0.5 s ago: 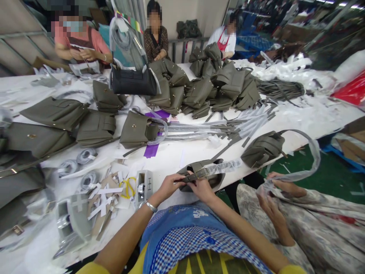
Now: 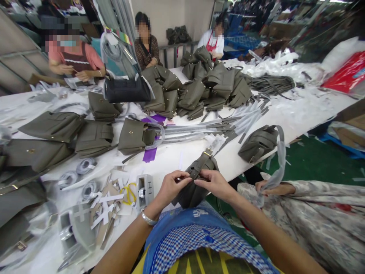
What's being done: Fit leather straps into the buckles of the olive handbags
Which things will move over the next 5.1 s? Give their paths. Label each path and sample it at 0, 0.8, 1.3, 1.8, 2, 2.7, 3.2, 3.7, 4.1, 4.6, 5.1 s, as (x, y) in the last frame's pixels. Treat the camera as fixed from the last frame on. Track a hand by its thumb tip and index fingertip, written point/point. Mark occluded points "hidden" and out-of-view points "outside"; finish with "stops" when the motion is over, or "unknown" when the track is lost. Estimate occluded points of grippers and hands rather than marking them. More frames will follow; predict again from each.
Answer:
olive handbag: (197, 183) (198, 180) (198, 179) (197, 179) (196, 178) (198, 179) (198, 177) (199, 175) (201, 173) (202, 172) (205, 171)
left hand: (191, 179)/(191, 178) (197, 173)/(197, 171) (196, 178)/(198, 174) (192, 179)/(195, 177) (192, 179)/(195, 176) (194, 180)/(193, 177) (192, 180)/(190, 178) (193, 179)/(192, 176) (195, 178)/(195, 176) (197, 176)/(195, 175) (197, 176)/(197, 176)
right hand: (195, 181)/(189, 174) (200, 180)/(194, 172) (202, 177)/(196, 174) (199, 179)/(194, 175) (199, 178)/(196, 176) (197, 178)/(194, 175) (195, 180)/(193, 176) (197, 179)/(194, 174) (199, 178)/(194, 173) (200, 177)/(198, 176) (202, 175)/(199, 173)

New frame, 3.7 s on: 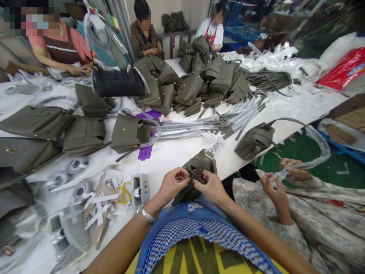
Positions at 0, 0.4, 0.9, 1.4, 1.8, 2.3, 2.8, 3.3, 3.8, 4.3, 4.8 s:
olive handbag: (196, 176) (197, 174) (198, 172) (202, 171) (201, 171) (192, 177) (193, 178) (192, 177) (191, 177) (195, 176) (197, 177)
plastic-wrapped olive strap: (216, 146) (213, 144) (214, 141) (212, 141) (214, 146) (207, 159) (210, 164) (211, 165) (209, 168) (210, 164) (210, 164)
left hand: (190, 180)/(189, 177) (192, 179)/(191, 177) (193, 177)/(192, 175) (194, 177)/(194, 176) (195, 171)/(198, 163) (191, 181)/(194, 181) (192, 185)/(195, 189) (195, 183)/(195, 189) (196, 182)/(197, 187) (198, 178)/(197, 170) (198, 173)/(199, 175)
right hand: (193, 180)/(191, 175) (196, 179)/(191, 173) (197, 178)/(194, 177) (199, 176)/(196, 174) (192, 180)/(189, 180) (203, 168)/(195, 172) (217, 162)/(211, 164) (213, 170)/(209, 178) (209, 176)/(201, 181) (194, 188)/(190, 180) (193, 187)/(190, 187)

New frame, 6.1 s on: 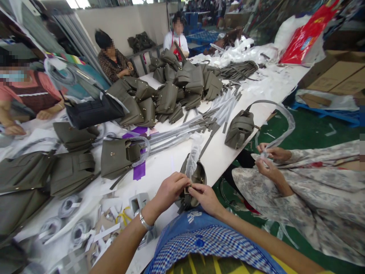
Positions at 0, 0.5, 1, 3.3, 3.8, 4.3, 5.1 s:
olive handbag: (192, 181) (193, 182) (193, 179) (18, 151) (8, 145) stops
plastic-wrapped olive strap: (193, 158) (184, 161) (183, 162) outside outside hidden hidden
olive handbag: (147, 112) (147, 112) (147, 112) (147, 112) (149, 105) (152, 97) (171, 174)
left hand: (188, 185)/(192, 185) (181, 190)/(183, 189) (187, 192)/(186, 185) (21, 146)/(11, 146) unknown
right hand: (188, 188)/(185, 193) (187, 200)/(186, 183) (186, 199)/(187, 178) (164, 131)/(164, 132) unknown

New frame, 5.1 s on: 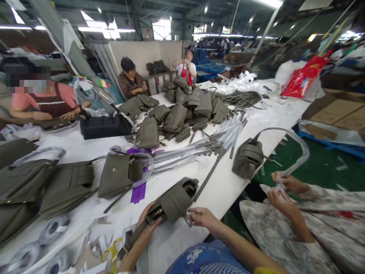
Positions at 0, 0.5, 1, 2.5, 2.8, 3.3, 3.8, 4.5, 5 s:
plastic-wrapped olive strap: hidden hidden (185, 156) (179, 196) (186, 195) (187, 190) (178, 195) (171, 206) (163, 215)
left hand: (159, 216)/(153, 202) (157, 224)/(144, 221) unknown
right hand: (191, 211)/(188, 208) (195, 159)/(195, 163) (193, 151)/(193, 156) (229, 174)/(221, 175) (229, 177)/(225, 179) (226, 186)/(225, 184) (219, 177)/(214, 178) (199, 178)/(194, 176) (193, 186)/(191, 178)

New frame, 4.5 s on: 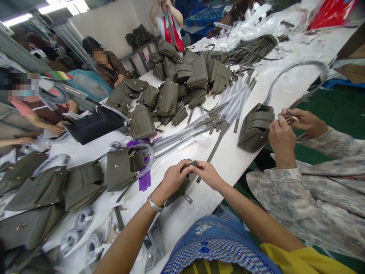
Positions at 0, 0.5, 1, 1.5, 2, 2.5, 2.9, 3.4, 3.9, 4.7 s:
olive handbag: (179, 186) (179, 185) (177, 192) (174, 196) stops
plastic-wrapped olive strap: (163, 199) (158, 206) (152, 220) (158, 225) (157, 234) (156, 238) (160, 236) (161, 237) (191, 189) (192, 188)
left hand: (189, 167)/(191, 163) (184, 166)/(183, 171) (188, 176)/(185, 177) (191, 180)/(189, 182) (195, 188)/(193, 173) (194, 192)/(192, 175) (196, 191)/(195, 185) (194, 192)/(193, 185) (194, 192)/(190, 186) (195, 190)/(191, 187)
right hand: (191, 166)/(187, 164) (190, 173)/(187, 164) (188, 183)/(191, 175) (192, 185)/(191, 180) (194, 186)/(191, 181) (195, 188)/(193, 187) (201, 186)/(198, 185) (209, 184)/(205, 173) (199, 187)/(196, 187) (199, 188)/(198, 188)

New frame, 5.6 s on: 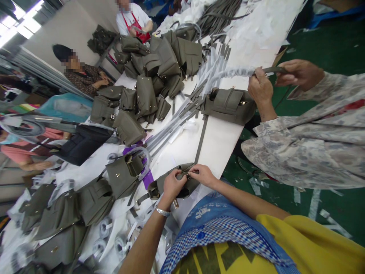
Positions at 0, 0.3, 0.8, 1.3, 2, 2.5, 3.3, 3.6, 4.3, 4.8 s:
olive handbag: (174, 183) (174, 182) (172, 182) (170, 183) (170, 183) (160, 193) (142, 224) stops
plastic-wrapped olive strap: (185, 174) (185, 174) (184, 174) (182, 175) (182, 176) (150, 209) (133, 221) outside (55, 239) (121, 211)
left hand: (185, 175)/(183, 172) (185, 176)/(182, 172) (185, 175)/(182, 172) (184, 177)/(182, 173) (184, 176)/(182, 172) (134, 199)/(140, 197) (74, 239)/(82, 229) outside outside/(21, 234) (117, 219)/(119, 217)
right hand: (190, 173)/(189, 174) (189, 173)/(190, 174) (188, 175)/(190, 175) (188, 175)/(190, 176) (187, 176)/(189, 177) (164, 197)/(163, 191) (146, 196)/(155, 194) outside (87, 227)/(72, 207) (97, 188)/(98, 183)

